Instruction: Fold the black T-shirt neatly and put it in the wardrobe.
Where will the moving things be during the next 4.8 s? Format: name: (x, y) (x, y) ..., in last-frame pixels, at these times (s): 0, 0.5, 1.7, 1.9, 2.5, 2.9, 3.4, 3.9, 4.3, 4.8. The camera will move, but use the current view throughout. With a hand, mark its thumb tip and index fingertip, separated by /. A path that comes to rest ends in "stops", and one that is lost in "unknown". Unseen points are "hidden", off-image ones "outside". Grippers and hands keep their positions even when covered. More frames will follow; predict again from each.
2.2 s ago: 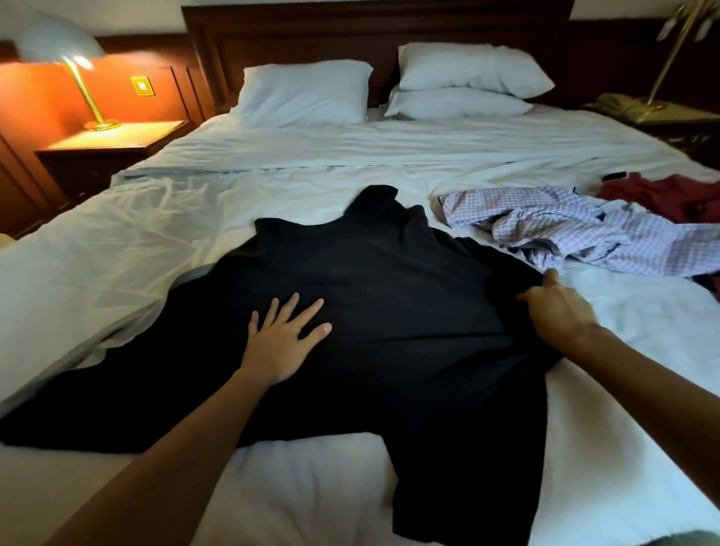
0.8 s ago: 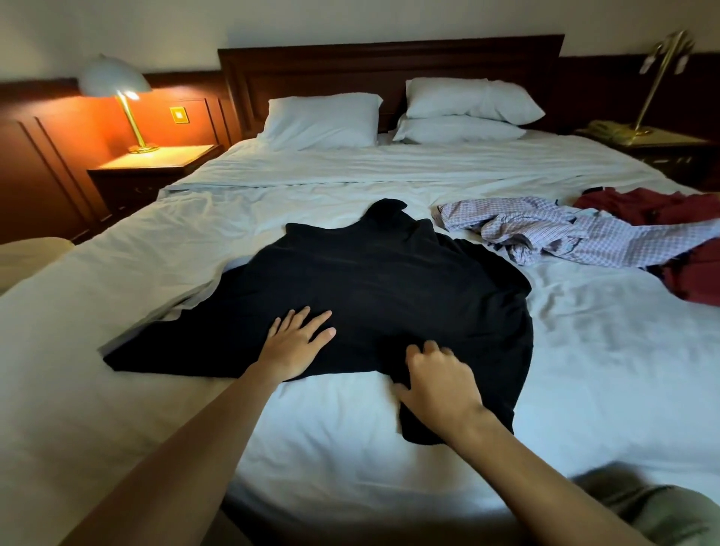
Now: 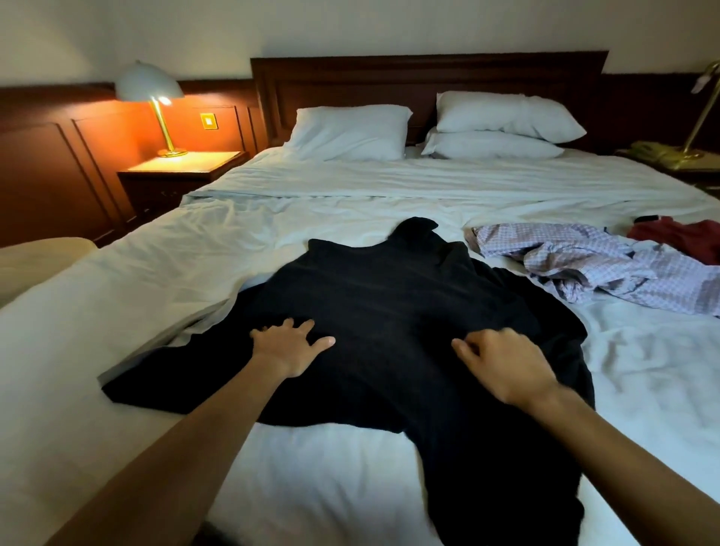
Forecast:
black T-shirt: (382, 338) (362, 320) (345, 312) (347, 314) (349, 320) (368, 320) (362, 330) (358, 337) stops
left hand: (331, 335)/(309, 321) (276, 274)/(268, 281) (230, 232)/(236, 221) (241, 251)/(219, 239) (187, 282)/(184, 268) (213, 336)/(215, 294) (182, 351)/(175, 326) (137, 370)/(143, 334) (318, 391)/(318, 352) (305, 418)/(320, 405)
right hand: (452, 340)/(461, 349) (379, 291)/(384, 273) (372, 284)/(379, 265) (372, 284)/(379, 266) (357, 311)/(366, 294) (357, 344)/(363, 323) (381, 361)/(390, 336) (399, 385)/(399, 354) (401, 432)/(407, 375) (443, 441)/(411, 425)

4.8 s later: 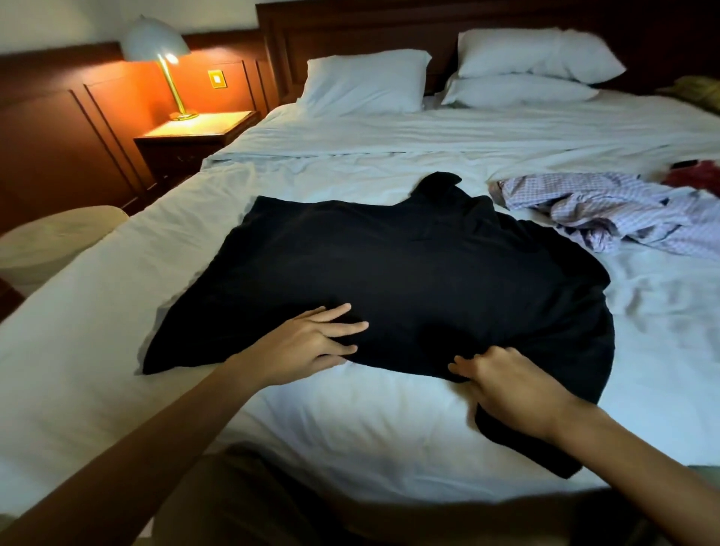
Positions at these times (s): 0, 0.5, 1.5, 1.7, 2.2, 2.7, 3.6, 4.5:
black T-shirt: (394, 287) (402, 293) (403, 271) (392, 269) (390, 267) (389, 269) (384, 261) (358, 252)
left hand: (348, 358)/(359, 348) (380, 288)/(370, 271) (405, 224)/(394, 208) (402, 219)/(393, 202) (402, 213)/(394, 197) (401, 211)/(391, 195) (371, 199)/(363, 205) (287, 200)/(278, 208)
right hand: (474, 376)/(443, 363) (484, 286)/(485, 284) (461, 209)/(456, 202) (444, 190)/(445, 167) (421, 200)/(424, 185) (425, 181)/(425, 179) (419, 186)/(429, 177) (388, 199)/(390, 187)

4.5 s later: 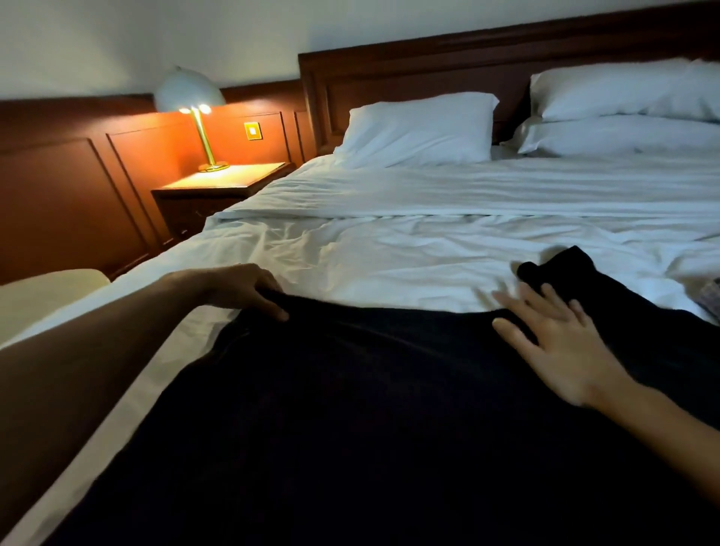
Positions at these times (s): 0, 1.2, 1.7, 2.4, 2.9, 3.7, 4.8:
black T-shirt: (433, 433) (430, 510) outside outside outside hidden outside
left hand: (292, 314)/(280, 314) (237, 362)/(208, 318) (216, 430)/(209, 352) outside/(123, 506) outside outside outside/(488, 526)
right hand: (502, 321)/(493, 289) (466, 413)/(475, 362) outside/(467, 458) outside unknown

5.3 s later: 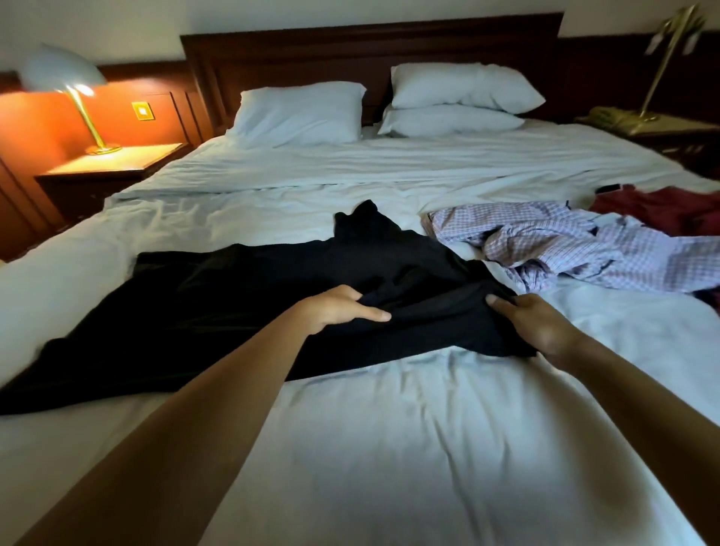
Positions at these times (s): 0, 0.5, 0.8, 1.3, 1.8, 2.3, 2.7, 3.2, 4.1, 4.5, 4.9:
black T-shirt: (304, 310) (305, 307) (307, 305) (302, 308) (291, 313) (282, 313) (283, 315) (288, 310) (304, 311) stops
left hand: (391, 319)/(376, 312) (379, 302)/(380, 291) (378, 281)/(378, 263) (353, 287)/(352, 275) (238, 346)/(233, 336) (114, 350)/(94, 347) (77, 347)/(44, 332) (319, 332)/(307, 308) (339, 319)/(353, 310) (349, 298)/(335, 300) (348, 326)/(347, 303)
right hand: (484, 296)/(489, 322) (487, 354)/(502, 359) (442, 290)/(460, 293) (440, 271)/(435, 254) (399, 341)/(395, 324) (420, 349)/(422, 332) (424, 341)/(426, 327) (418, 317)/(419, 297) (464, 304)/(437, 279) (420, 310)/(433, 302) (449, 323)/(431, 313)

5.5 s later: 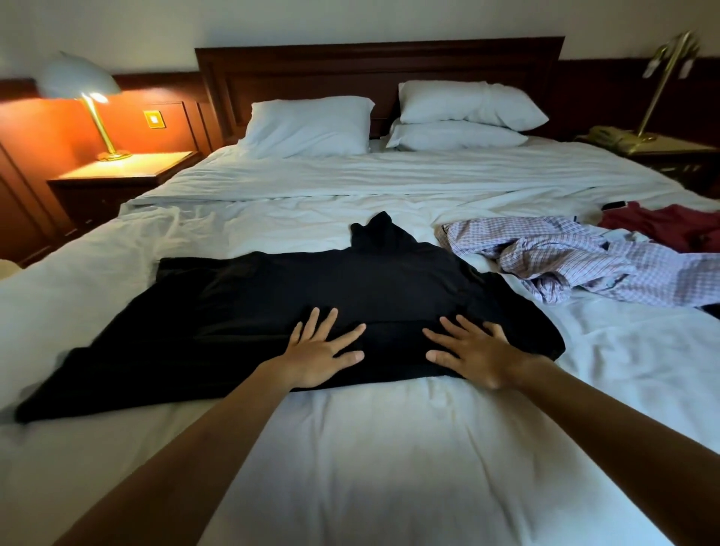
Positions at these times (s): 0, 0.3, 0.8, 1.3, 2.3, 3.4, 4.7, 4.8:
black T-shirt: (321, 315) (316, 319) (315, 320) (317, 333) (311, 405) (332, 402) (319, 405) (318, 400)
left hand: (362, 354)/(362, 327) (285, 380)/(292, 352) (105, 400)/(163, 358) (48, 415)/(123, 379) (338, 414)/(325, 378) (337, 375)/(328, 344) (305, 342)/(295, 315) (297, 334)/(289, 307)
right hand: (429, 349)/(426, 329) (406, 360)/(405, 343) (471, 361)/(406, 342) (494, 375)/(423, 368) (545, 361)/(529, 334) (611, 374)/(579, 349) (407, 325)/(401, 300) (359, 334)/(354, 303)

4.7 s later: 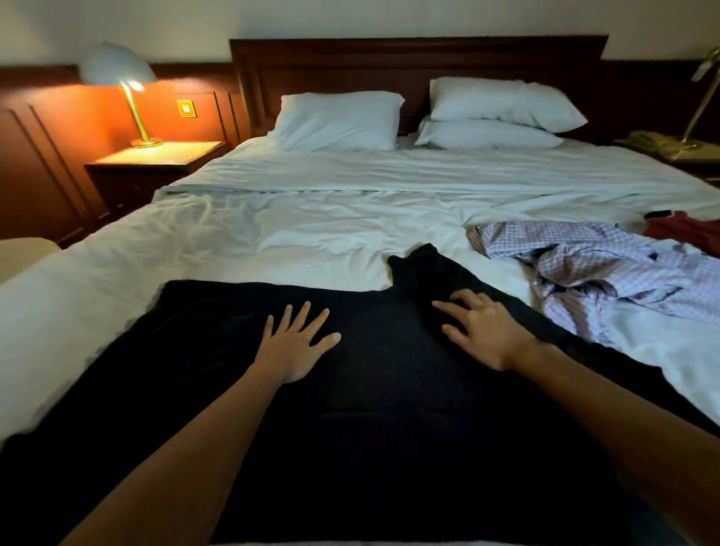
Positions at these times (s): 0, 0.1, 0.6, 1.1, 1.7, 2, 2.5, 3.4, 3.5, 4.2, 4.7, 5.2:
black T-shirt: (349, 400) (347, 394) (335, 372) (321, 410) (341, 430) (340, 432) (356, 428) (359, 430) (360, 427) (364, 431) (357, 434) (334, 423)
left hand: (337, 335)/(326, 308) (328, 327)/(320, 300) (263, 302)/(257, 289) (202, 325)/(223, 313) (149, 374)/(170, 363) (351, 383)/(356, 362) (450, 350)/(447, 340) (440, 350)/(432, 349) (433, 361)/(426, 354) (417, 346)/(409, 329) (216, 428)/(227, 381) (140, 355)/(134, 341)
right hand: (442, 325)/(435, 300) (394, 331)/(388, 299) (399, 297)/(416, 288) (463, 313)/(458, 300) (523, 414)/(506, 404) (538, 387)/(512, 390) (480, 323)/(485, 323) (498, 358)/(514, 372) (505, 367)/(520, 383) (510, 344)/(515, 308) (420, 421)/(409, 371) (316, 401)/(315, 366)

